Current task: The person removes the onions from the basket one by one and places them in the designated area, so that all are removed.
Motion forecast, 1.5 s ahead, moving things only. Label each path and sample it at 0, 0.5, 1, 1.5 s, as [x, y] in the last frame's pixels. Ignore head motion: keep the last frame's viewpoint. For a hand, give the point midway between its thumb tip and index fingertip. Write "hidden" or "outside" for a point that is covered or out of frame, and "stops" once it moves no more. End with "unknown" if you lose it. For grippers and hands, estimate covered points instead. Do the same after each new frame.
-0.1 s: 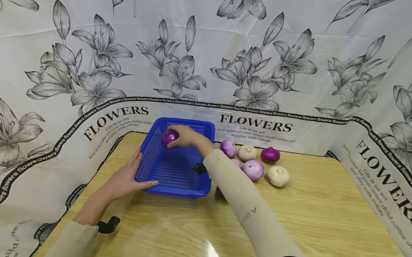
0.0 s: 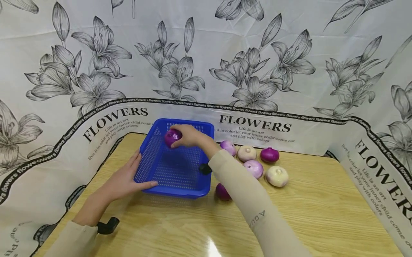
dark purple onion: [173, 138] [193, 143] [220, 158] [247, 176]
right hand: [177, 137] [196, 142] [223, 155] [248, 174]

